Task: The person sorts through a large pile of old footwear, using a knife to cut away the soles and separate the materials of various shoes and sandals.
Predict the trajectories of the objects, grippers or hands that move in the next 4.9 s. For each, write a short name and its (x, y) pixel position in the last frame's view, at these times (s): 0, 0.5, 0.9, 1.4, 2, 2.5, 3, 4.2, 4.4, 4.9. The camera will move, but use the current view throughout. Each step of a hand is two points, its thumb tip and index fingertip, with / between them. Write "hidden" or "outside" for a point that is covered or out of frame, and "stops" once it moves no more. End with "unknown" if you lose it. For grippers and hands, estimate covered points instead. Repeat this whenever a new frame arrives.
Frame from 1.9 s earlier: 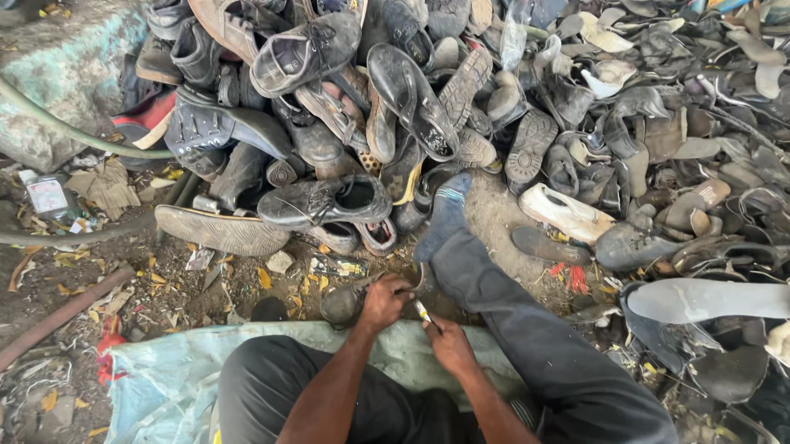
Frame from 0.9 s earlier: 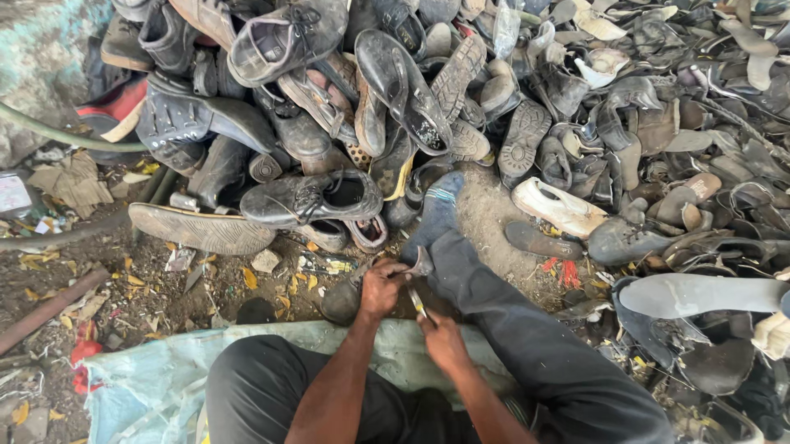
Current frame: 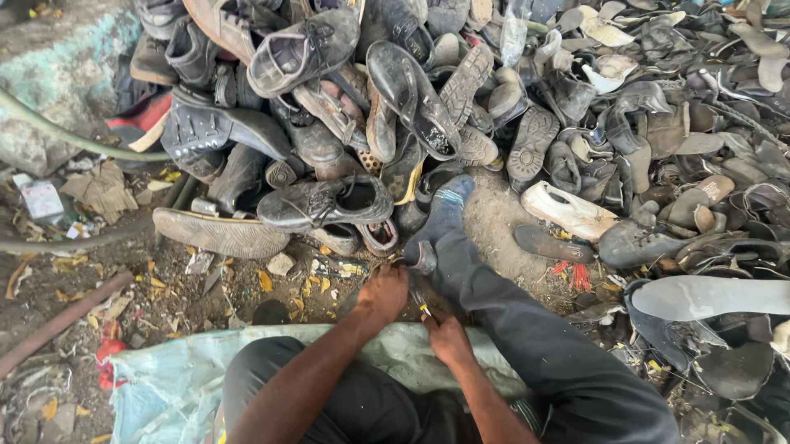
knife with yellow-banded handle: (423, 308) (408, 322) (403, 333) (415, 314) (416, 318) (407, 308) (404, 336) (387, 376) (383, 367) (376, 366)
gray-brown lace-up shoe: (365, 300) (366, 296) (371, 297) (377, 294) (388, 291) (385, 292) (384, 292) (386, 297) (383, 291) (369, 298)
left hand: (401, 283)/(399, 269) (402, 275)/(401, 270) (400, 278)/(401, 275) (403, 274)/(403, 268) (403, 286)/(389, 284) (399, 278)/(394, 274) (400, 275)/(394, 271) (377, 262)/(379, 260) (366, 263)/(369, 258) (363, 258)/(358, 255)
right hand: (424, 319)/(425, 313) (412, 330)/(411, 330) (407, 337)/(405, 334) (415, 327)/(416, 323) (415, 324)/(417, 317) (409, 318)/(409, 317) (403, 341)/(404, 332) (381, 394)/(382, 394) (370, 383)/(370, 387) (370, 388)/(367, 394)

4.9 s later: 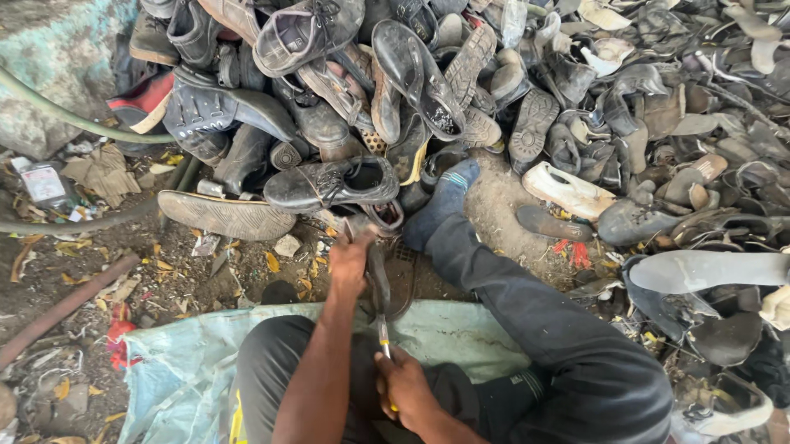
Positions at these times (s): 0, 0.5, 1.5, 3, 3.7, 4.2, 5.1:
knife with yellow-banded handle: (384, 338) (412, 292) (404, 284) (418, 309) (496, 336) (452, 305) (455, 306)
gray-brown lace-up shoe: (375, 274) (356, 301) (367, 294) (372, 325) (368, 360) (748, 220) hidden
brown shoe sole: (400, 277) (400, 277) (400, 277) (400, 277) (400, 277) (400, 277) (156, 298)
left hand: (370, 236)/(364, 233) (366, 271)/(359, 248) (372, 270)/(364, 272) (368, 316)/(368, 305) (336, 355)/(338, 344) (569, 307)/(563, 230) (178, 380)/(204, 360)
right hand: (379, 358)/(376, 364) (413, 304)/(416, 287) (410, 298)/(404, 276) (430, 323)/(427, 318) (497, 367)/(493, 346) (466, 336)/(468, 315) (457, 330)/(460, 313)

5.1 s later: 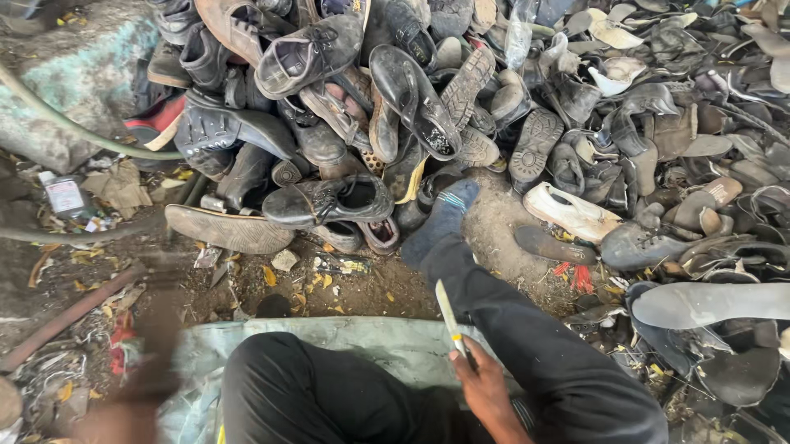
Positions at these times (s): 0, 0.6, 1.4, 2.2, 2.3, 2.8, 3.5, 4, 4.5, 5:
knife with yellow-banded handle: (453, 331) (501, 301) (539, 212) (433, 304) (450, 314) (420, 314) (427, 322) (420, 317) (428, 317) (425, 324)
white perforated shoe: (570, 213) (570, 213) (556, 203) (397, 277) (403, 282) stops
left hand: (176, 388)/(203, 370) (356, 298)/(353, 280) (390, 293)/(390, 282) (381, 307)/(375, 294) (383, 307)/(379, 292) (399, 300)/(396, 298) (389, 305)/(390, 302) (388, 305)/(392, 303) (392, 314)/(396, 307) (390, 307)/(393, 304)
right hand: (453, 355)/(458, 337) (483, 318)/(492, 328) (524, 229)/(532, 224) (413, 325)/(419, 318) (427, 332)/(432, 328) (424, 338)/(424, 327) (433, 340)/(435, 323) (429, 343)/(431, 314) (432, 342)/(433, 320) (431, 344)/(431, 324)

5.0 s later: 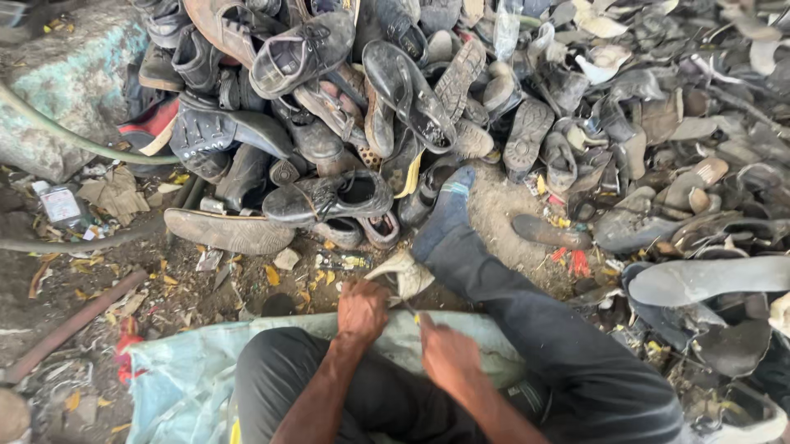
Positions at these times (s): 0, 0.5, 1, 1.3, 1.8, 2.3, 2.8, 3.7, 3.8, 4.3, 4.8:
knife with yellow-banded handle: (416, 317) (411, 320) (403, 312) (398, 334) (390, 344) (379, 359) (389, 359) (437, 345) (438, 341) (440, 349) (432, 355)
white perforated shoe: (399, 276) (398, 277) (399, 272) (396, 273) (401, 282) (405, 290) (411, 291) (414, 277) (417, 274) (428, 273) (430, 273)
left hand: (381, 302)/(384, 299) (380, 301)/(382, 295) (385, 295)/(378, 295) (380, 289)/(378, 286) (387, 293)/(384, 291) (393, 294)/(392, 295) (402, 298)/(402, 297) (447, 305)/(439, 299) (437, 320)/(433, 306) (447, 312)/(439, 307) (448, 298)/(447, 296)
right hand: (423, 337)/(423, 316) (417, 340)/(418, 316) (406, 328)/(406, 317) (401, 344)/(397, 336) (388, 355)/(381, 351) (373, 381)/(371, 368) (377, 382)/(388, 361) (432, 353)/(428, 348) (433, 356)/(430, 349) (434, 361)/(438, 354) (427, 370)/(439, 355)

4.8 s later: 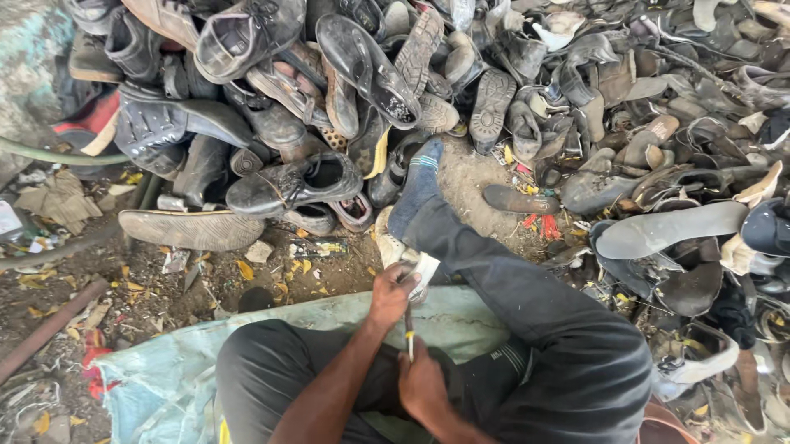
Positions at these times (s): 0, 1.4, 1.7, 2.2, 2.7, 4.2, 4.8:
knife with yellow-banded handle: (409, 333) (449, 303) (445, 299) (440, 283) (425, 271) (548, 249) (512, 263)
white perforated shoe: (397, 253) (393, 254) (391, 251) (391, 252) (389, 249) (391, 258) (370, 277)
cream insole: hidden (407, 284) (405, 279) (411, 281) (411, 270) (761, 214) (761, 214)
left hand: (418, 275)/(417, 274) (404, 295)/(404, 291) (407, 297)/(405, 288) (414, 291)/(398, 261) (408, 292)/(401, 285) (387, 292)/(400, 275) (421, 285)/(422, 281)
right hand: (405, 348)/(415, 332) (453, 319)/(453, 306) (450, 313)/(452, 305) (444, 303)/(439, 291) (425, 288)/(430, 280) (517, 266)/(527, 264) (495, 287)/(502, 282)

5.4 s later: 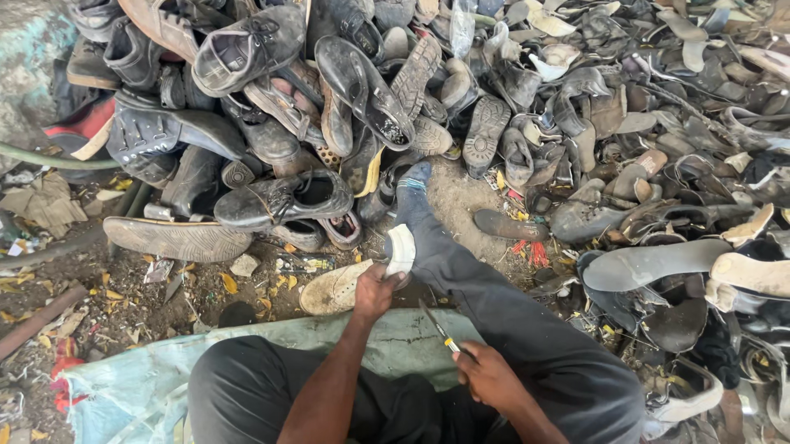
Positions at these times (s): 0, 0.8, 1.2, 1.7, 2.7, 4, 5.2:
knife with yellow-banded handle: (447, 339) (409, 300) (401, 310) (388, 318) (401, 312) (371, 321) (394, 388)
white perforated shoe: (346, 287) (344, 292) (341, 292) (339, 294) (355, 288) (356, 282) (371, 279)
left hand: (402, 276)/(398, 274) (397, 280)/(398, 276) (393, 278)/(394, 274) (372, 269)/(372, 259) (393, 289)/(385, 275) (367, 285)/(366, 274) (384, 307)/(351, 268)
right hand: (456, 355)/(451, 352) (413, 306)/(408, 314) (407, 319)/(405, 327) (392, 329)/(390, 339) (407, 323)/(399, 326) (368, 336)/(368, 343) (392, 395)/(386, 384)

